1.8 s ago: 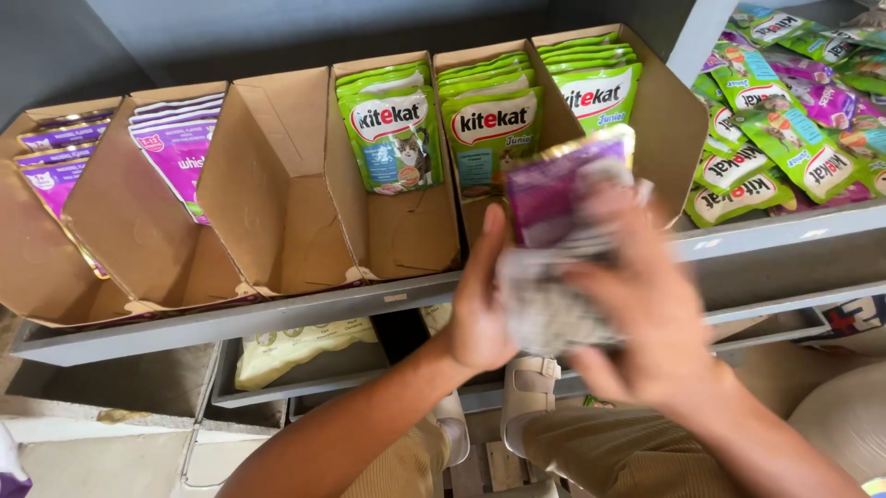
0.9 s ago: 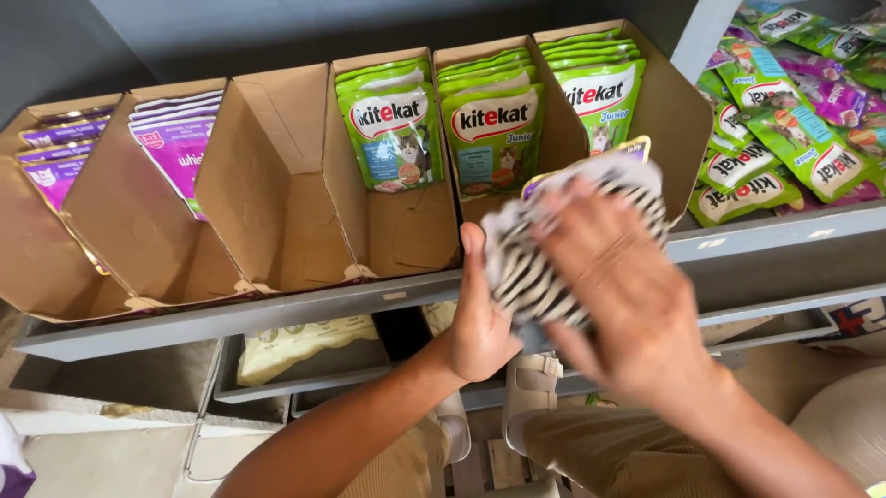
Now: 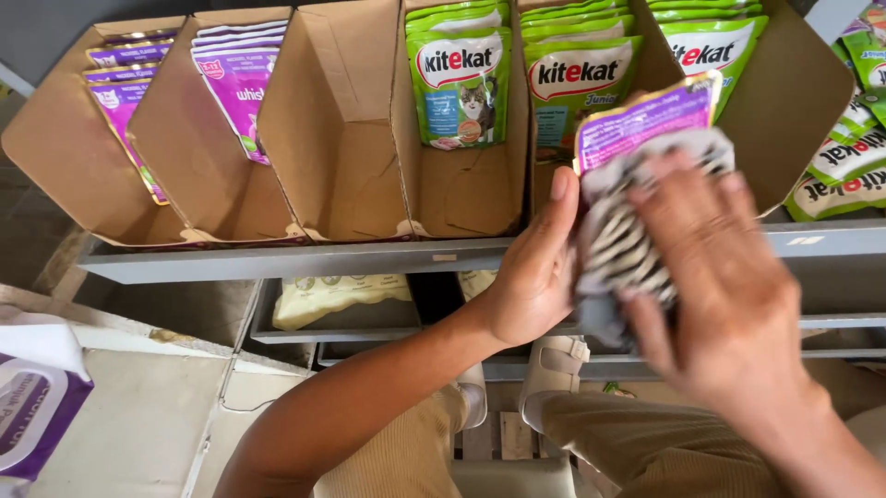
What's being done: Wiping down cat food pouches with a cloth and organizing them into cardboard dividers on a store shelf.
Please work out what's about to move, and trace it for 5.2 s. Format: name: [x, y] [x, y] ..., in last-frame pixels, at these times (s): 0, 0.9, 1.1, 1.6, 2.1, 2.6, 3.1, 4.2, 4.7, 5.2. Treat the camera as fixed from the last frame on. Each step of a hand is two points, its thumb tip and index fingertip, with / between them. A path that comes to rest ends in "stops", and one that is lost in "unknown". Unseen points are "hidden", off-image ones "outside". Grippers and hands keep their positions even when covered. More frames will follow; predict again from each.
purple Whiskas cat food pouch: [644, 155] [646, 160] [656, 163] [608, 150] [594, 144] [557, 148] [578, 143] hidden [587, 240] [629, 172]
black and white striped cloth: [644, 228] [631, 243] [654, 239] [643, 232] [627, 259] [666, 242] [641, 252] [652, 211] [656, 188] [651, 213]
left hand: [563, 184]/[627, 152] [539, 168]/[657, 127] [551, 171]/[663, 135] [524, 172]/[613, 147] [527, 160]/[621, 124] [483, 148]/[583, 82] [500, 158]/[600, 102] [524, 199]/[637, 176] [493, 175]/[656, 171] [487, 164]/[661, 84]
right hand: [617, 285]/[639, 190] [599, 310]/[608, 216] [606, 305]/[624, 207] [612, 317]/[606, 230] [596, 330]/[582, 245] [619, 320]/[625, 226] [623, 323]/[621, 228] [586, 284]/[621, 180] [594, 261]/[630, 154] [558, 293]/[674, 150]

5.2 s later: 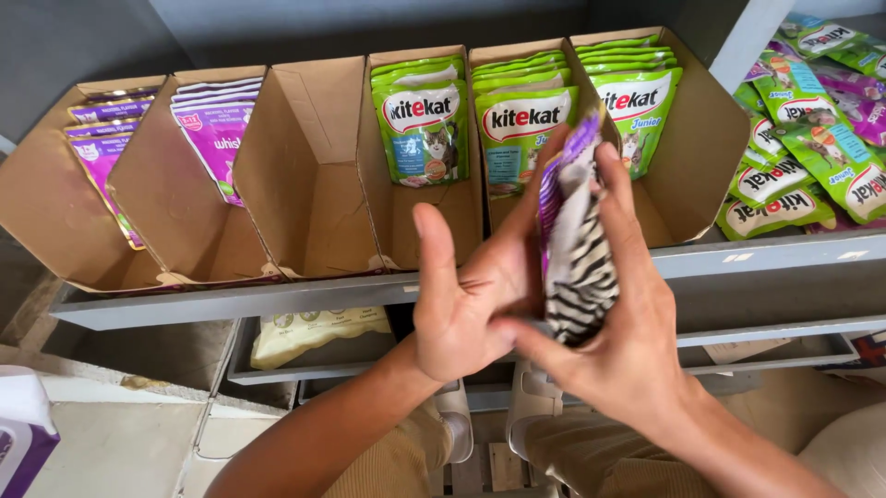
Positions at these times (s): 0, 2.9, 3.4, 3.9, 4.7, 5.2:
purple Whiskas cat food pouch: [556, 214] [151, 182] [145, 172] [141, 179] [75, 177] [75, 177]
black and white striped cloth: [581, 249] hidden hidden hidden [549, 282] [514, 355]
left hand: [428, 212]/[577, 140] [178, 255]/[200, 245] [157, 250]/[192, 220] [170, 256]/[174, 247] [72, 271]/[82, 234] [797, 232]/[841, 219]

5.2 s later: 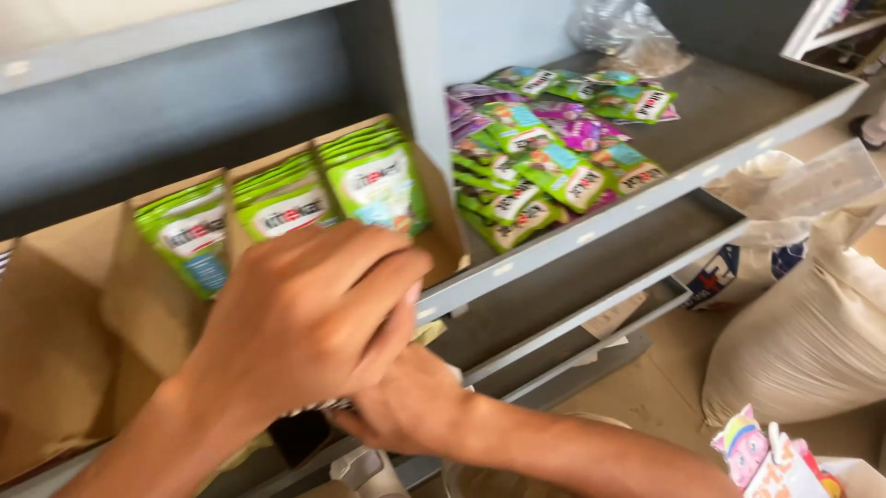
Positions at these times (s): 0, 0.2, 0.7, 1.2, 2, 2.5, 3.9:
black and white striped cloth: [316, 407] [333, 367] [348, 365] [363, 362] [455, 236] [301, 283] [314, 276]
green Kitekat Junior pouch: [561, 174] [561, 174] [605, 188] [695, 142] [274, 245] [253, 248] [265, 315]
left hand: [399, 276]/[412, 263] [541, 153]/[530, 164] [574, 164]/[576, 168] [647, 137]/[628, 130] [289, 269]/[322, 219] [243, 287]/[317, 251] [241, 299]/[344, 262]
right hand: [348, 414]/[337, 364] [362, 395]/[344, 320] [361, 382]/[363, 367] [390, 378]/[382, 313] [484, 226]/[472, 174] [287, 349]/[282, 279] [307, 336]/[290, 253]

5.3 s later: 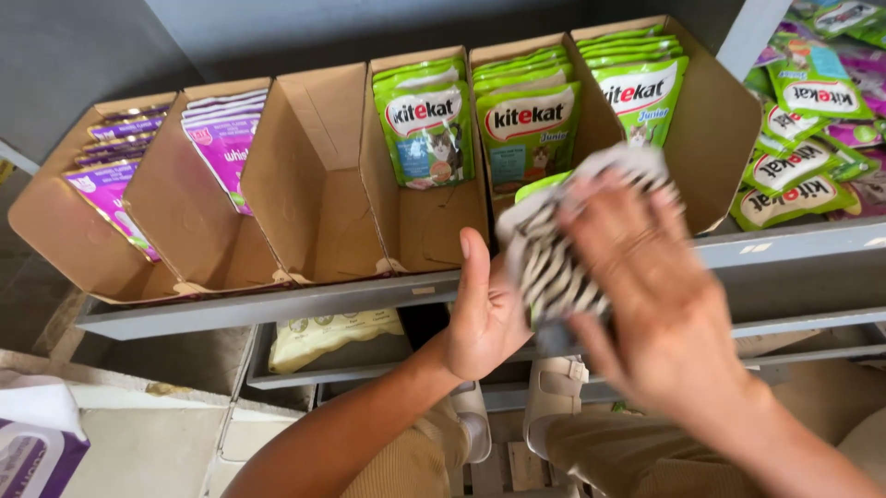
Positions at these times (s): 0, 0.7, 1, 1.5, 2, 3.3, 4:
black and white striped cloth: [579, 242] [581, 251] [571, 252] [565, 245] [543, 298] [580, 261] [579, 275]
green Kitekat Junior pouch: [543, 208] [537, 210] [529, 197] [518, 207] [506, 200] [479, 195] [492, 191]
left hand: [466, 234]/[581, 206] [457, 224]/[559, 201] [473, 219]/[545, 185] [464, 220]/[537, 176] [458, 205]/[563, 171] [417, 196]/[501, 134] [431, 197]/[513, 150]
right hand: [563, 312]/[567, 209] [550, 333]/[549, 234] [544, 340]/[536, 246] [552, 320]/[551, 226] [542, 368]/[513, 278] [560, 344]/[544, 258] [562, 351]/[542, 268]

